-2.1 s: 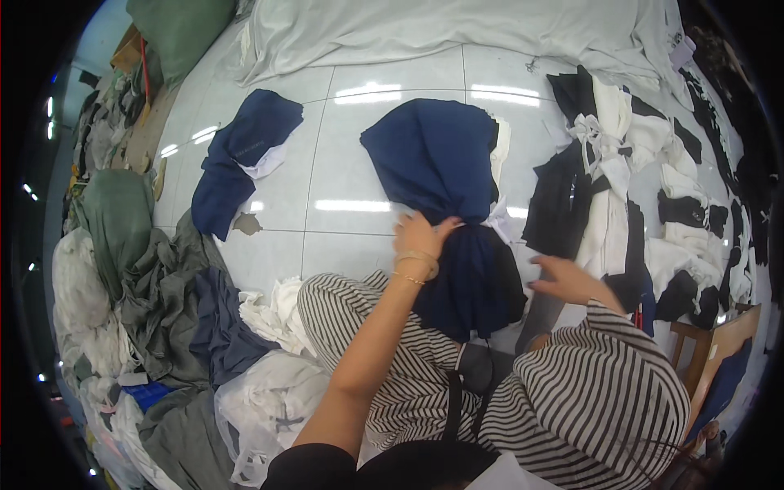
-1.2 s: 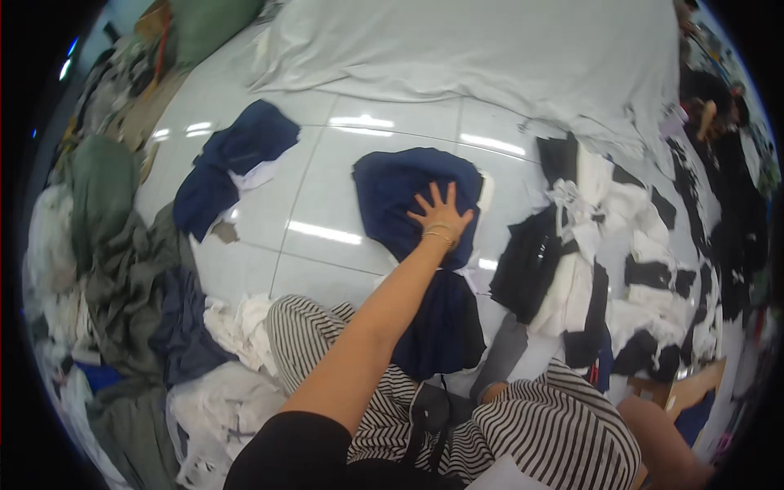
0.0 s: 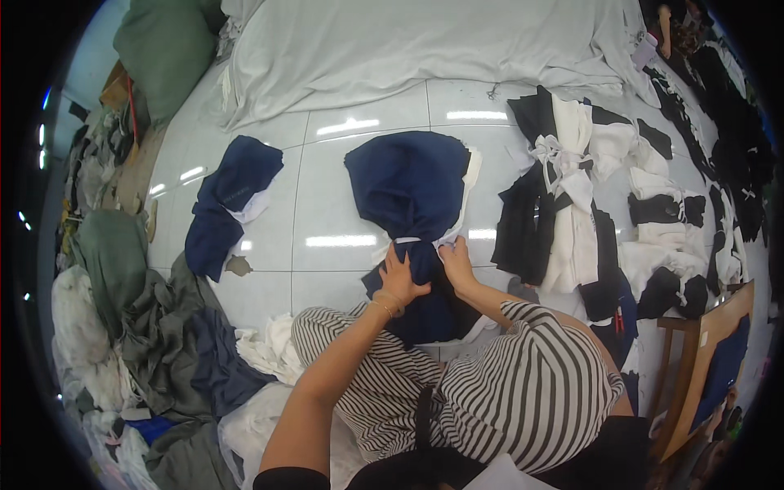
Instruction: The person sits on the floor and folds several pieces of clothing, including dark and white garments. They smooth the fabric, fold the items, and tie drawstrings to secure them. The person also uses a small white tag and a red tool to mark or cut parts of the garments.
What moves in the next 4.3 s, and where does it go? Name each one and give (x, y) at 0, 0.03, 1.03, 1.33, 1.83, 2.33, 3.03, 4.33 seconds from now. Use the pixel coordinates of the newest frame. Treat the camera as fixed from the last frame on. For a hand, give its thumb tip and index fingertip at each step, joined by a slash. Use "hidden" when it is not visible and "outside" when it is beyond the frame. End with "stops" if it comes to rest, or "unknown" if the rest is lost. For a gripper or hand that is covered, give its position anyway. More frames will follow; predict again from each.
tied bundle of navy fabric pieces: (414, 220) (417, 216) (422, 202) (380, 178) (402, 248) (381, 226) (413, 245) (413, 245)
left hand: (429, 290)/(406, 248) (424, 285)/(405, 244) (420, 153)/(399, 146) (438, 205)/(427, 190) (430, 235)/(416, 219) (365, 243)/(348, 235) (328, 297)/(307, 295) (369, 279)/(356, 276)
right hand: (441, 248)/(449, 237) (440, 246)/(448, 235) (470, 300)/(467, 289) (503, 293)/(504, 280) (549, 311)/(553, 299) (628, 312)/(633, 305) (697, 341)/(703, 338) unknown

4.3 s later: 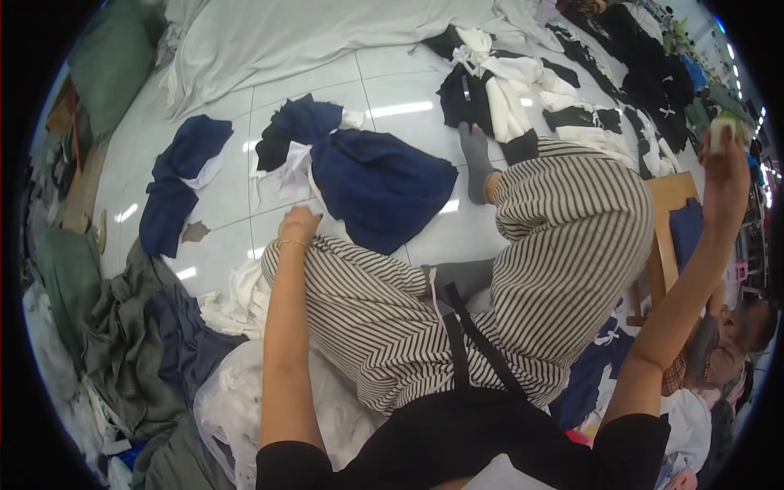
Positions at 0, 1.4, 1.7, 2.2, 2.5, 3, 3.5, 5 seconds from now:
small white tailor's chalk: (723, 135) (425, 180) (422, 181) (419, 204) (416, 207) (429, 195) (415, 203) (451, 175)
left hand: (324, 212)/(310, 216) (397, 213)/(390, 203) (408, 224)/(402, 203) (412, 226)/(401, 202) (411, 228)/(401, 203) (414, 229)/(400, 203) (404, 213)/(401, 204) (409, 221)/(402, 210)
right hand: (727, 141)/(714, 124) (423, 173)/(418, 179) (420, 175)/(416, 180) (418, 208)/(425, 207) (414, 211)/(421, 208) (428, 199)/(431, 203) (415, 207)/(424, 206) (450, 174)/(447, 178)

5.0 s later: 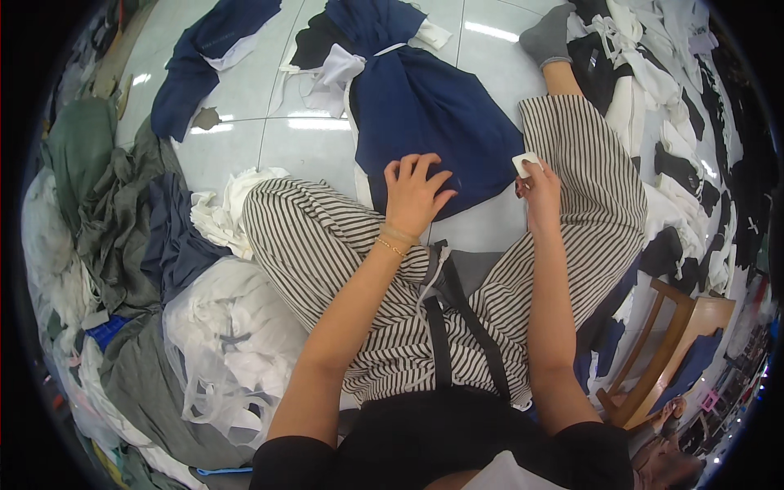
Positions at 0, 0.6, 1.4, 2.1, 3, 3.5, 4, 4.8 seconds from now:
small white tailor's chalk: (526, 164) (519, 161) (470, 176) (483, 183) (516, 160) (520, 158) (484, 177) (475, 196)
left hand: (450, 193)/(448, 176) (375, 56)/(364, 58) (457, 200)/(457, 162) (457, 203)/(458, 161) (459, 189)/(459, 185) (322, 22)/(310, 17) (460, 203)/(465, 165) (460, 204)/(464, 162)
right hand: (525, 161)/(519, 163) (517, 160)/(511, 163) (469, 180)/(475, 174) (480, 187)/(484, 183) (514, 160)/(516, 157) (519, 160)/(516, 154) (483, 181)/(485, 181) (474, 201)/(481, 196)

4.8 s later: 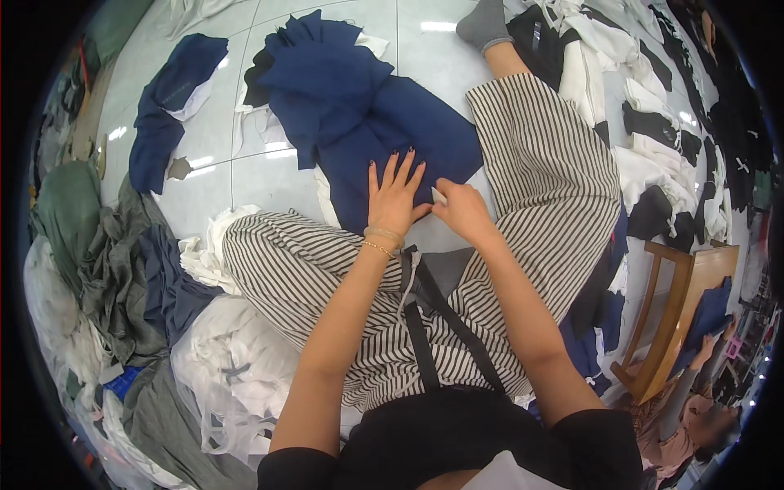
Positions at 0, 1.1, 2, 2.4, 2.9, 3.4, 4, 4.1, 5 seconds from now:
small white tailor's chalk: (439, 196) (428, 161) (473, 136) (571, 128) (555, 106) (566, 123) (505, 127) (463, 147) (445, 187)
left hand: (426, 206)/(422, 164) (428, 208)/(420, 166) (433, 202)/(421, 162) (402, 165)/(383, 140) (408, 195)/(402, 177) (419, 190)/(417, 185) (358, 105)/(361, 91) (421, 177)/(423, 161) (427, 206)/(429, 170)
right hand: (438, 201)/(445, 195) (429, 164)/(431, 165) (473, 140)/(474, 142) (578, 128)/(572, 120) (557, 111)/(553, 102) (580, 125)/(569, 114) (508, 131)/(503, 131) (468, 148)/(466, 150) (444, 193)/(449, 184)

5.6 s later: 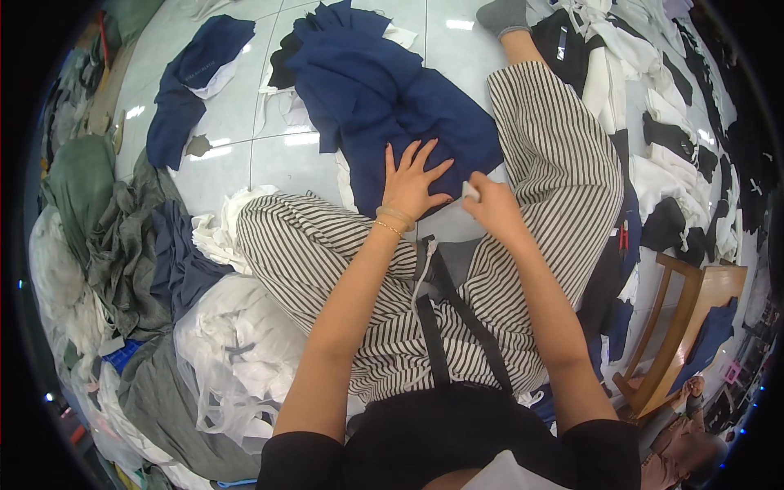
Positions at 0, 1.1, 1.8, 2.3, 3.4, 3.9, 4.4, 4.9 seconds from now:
small white tailor's chalk: (470, 191) (505, 158) (479, 175) (458, 180) (481, 177) (500, 162) (513, 150) hidden
left hand: (447, 199)/(452, 163) (448, 189)/(449, 179) (445, 193)/(451, 166) (445, 198)/(447, 162) (333, 78)/(306, 88) (399, 140)/(403, 128) (415, 125)/(413, 103) (348, 188)/(347, 183)
right hand: (471, 195)/(475, 188) (503, 161)/(501, 159) (477, 180)/(479, 178) (459, 185)/(464, 179) (481, 180)/(483, 184) (499, 163)/(496, 164) (513, 150)/(517, 146) (477, 160)/(486, 171)

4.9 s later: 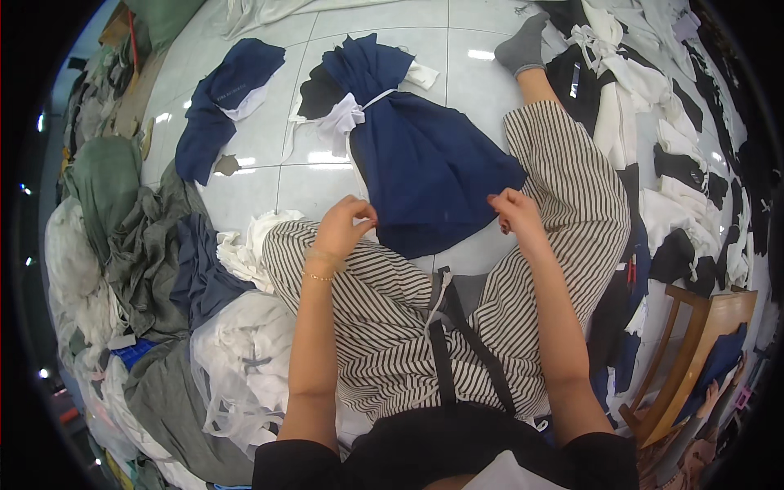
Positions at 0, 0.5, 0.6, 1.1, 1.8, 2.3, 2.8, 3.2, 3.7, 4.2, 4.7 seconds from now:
left hand: (371, 220)/(369, 215) (371, 218)/(369, 216) (370, 221)/(368, 218) (376, 219)/(370, 219) (377, 220)/(373, 219) (385, 219)/(383, 218) (385, 199)/(400, 185) (407, 209)/(409, 208) (341, 129)/(339, 134) (341, 137)/(339, 143) (331, 127)/(332, 133)
right hand: (492, 198)/(500, 208) (485, 213)/(495, 204) (487, 212)/(497, 204) (488, 211)/(496, 207) (487, 211)/(494, 210) (490, 216)/(497, 218) (486, 228)/(496, 221) (490, 228)/(500, 221) (501, 203)/(509, 199) (367, 104)/(372, 100) (371, 86)/(377, 93)

